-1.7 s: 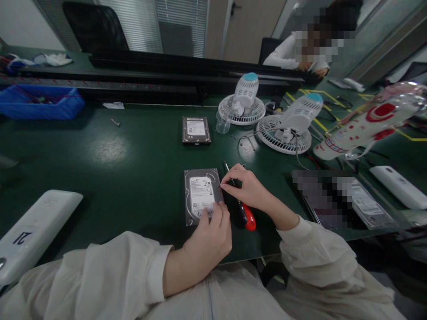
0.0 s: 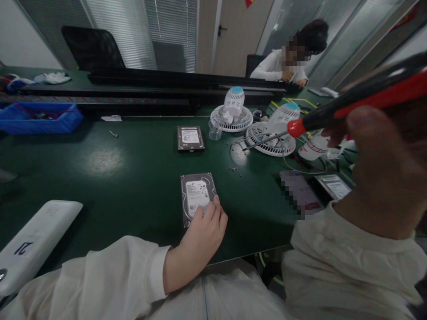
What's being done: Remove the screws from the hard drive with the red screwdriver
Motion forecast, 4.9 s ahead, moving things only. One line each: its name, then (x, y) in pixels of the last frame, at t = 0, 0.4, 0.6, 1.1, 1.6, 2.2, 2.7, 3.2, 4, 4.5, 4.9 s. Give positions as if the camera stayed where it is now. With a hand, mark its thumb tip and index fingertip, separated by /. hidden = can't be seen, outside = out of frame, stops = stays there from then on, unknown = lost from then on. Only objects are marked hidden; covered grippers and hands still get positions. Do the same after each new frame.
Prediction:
red and black screwdriver: hidden (238, 137) (232, 142) (225, 149) (224, 150) (225, 151) (231, 154) (234, 156) (224, 150) (237, 153) (232, 154)

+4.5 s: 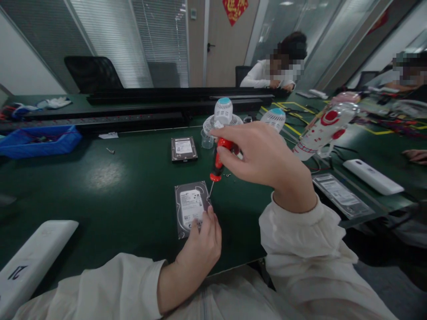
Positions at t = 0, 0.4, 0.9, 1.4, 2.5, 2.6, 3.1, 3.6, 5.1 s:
red and black screwdriver: (220, 162) (215, 162) (212, 162) (213, 159) (215, 162) (216, 163) (216, 162) (217, 162) (210, 163)
right hand: (218, 149)/(212, 144) (212, 150)/(203, 143) (209, 155)/(199, 143) (200, 157)/(202, 146) (211, 156)/(201, 145) (202, 154)/(206, 144) (202, 153)/(209, 143) (205, 151)/(210, 147) (203, 160)/(199, 150)

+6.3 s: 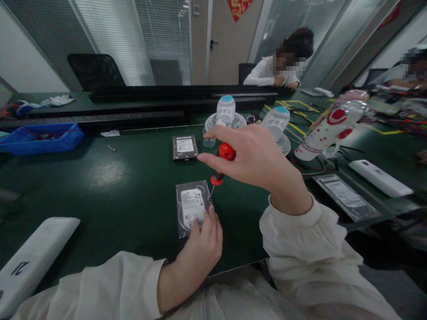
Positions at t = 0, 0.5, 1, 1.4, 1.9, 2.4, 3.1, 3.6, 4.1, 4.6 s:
right hand: (199, 154)/(208, 142) (202, 155)/(207, 141) (208, 156)/(207, 142) (201, 159)/(209, 143) (205, 151)/(209, 144) (210, 158)/(205, 146) (198, 155)/(225, 155) (203, 148)/(211, 147) (208, 157)/(202, 145) (216, 160)/(205, 146)

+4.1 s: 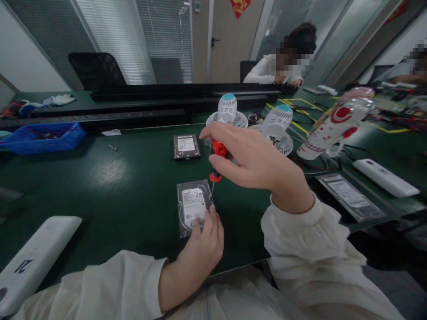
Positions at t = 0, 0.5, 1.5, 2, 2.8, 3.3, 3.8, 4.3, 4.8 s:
right hand: (209, 156)/(203, 144) (217, 160)/(206, 145) (224, 154)/(211, 141) (215, 158)/(210, 143) (219, 162)/(206, 145) (211, 159)/(209, 146) (206, 153)/(214, 146) (211, 161)/(213, 148) (218, 160)/(215, 154)

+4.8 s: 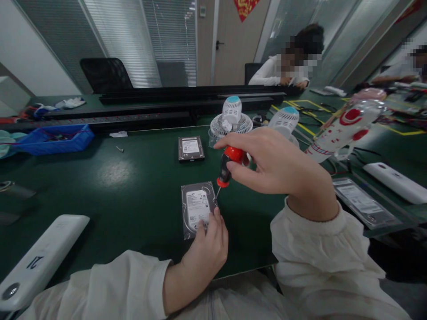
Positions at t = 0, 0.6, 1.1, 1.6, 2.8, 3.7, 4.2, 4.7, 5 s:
right hand: (224, 163)/(221, 157) (207, 152)/(218, 142) (213, 164)/(213, 150) (213, 160)/(224, 150) (225, 162)/(215, 151) (226, 162)/(215, 147) (231, 156)/(216, 148) (226, 166)/(215, 154) (221, 156)/(225, 154)

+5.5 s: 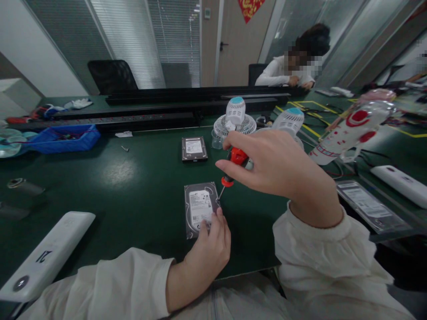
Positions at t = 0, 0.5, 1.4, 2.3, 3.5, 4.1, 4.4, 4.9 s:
right hand: (219, 163)/(228, 154) (220, 163)/(226, 152) (220, 153)/(227, 150) (224, 163)/(225, 148) (218, 158)/(224, 146) (228, 159)/(226, 146) (218, 158)/(230, 146) (221, 159)/(226, 147)

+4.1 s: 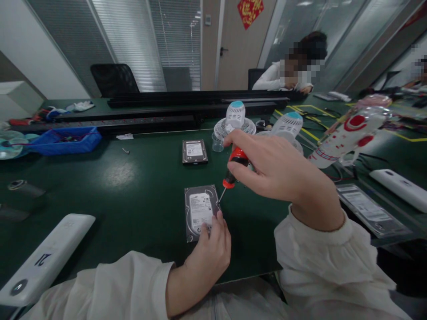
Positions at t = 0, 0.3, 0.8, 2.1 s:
right hand: (228, 162)/(226, 150) (218, 162)/(230, 149) (221, 162)/(226, 151) (225, 165)/(221, 153)

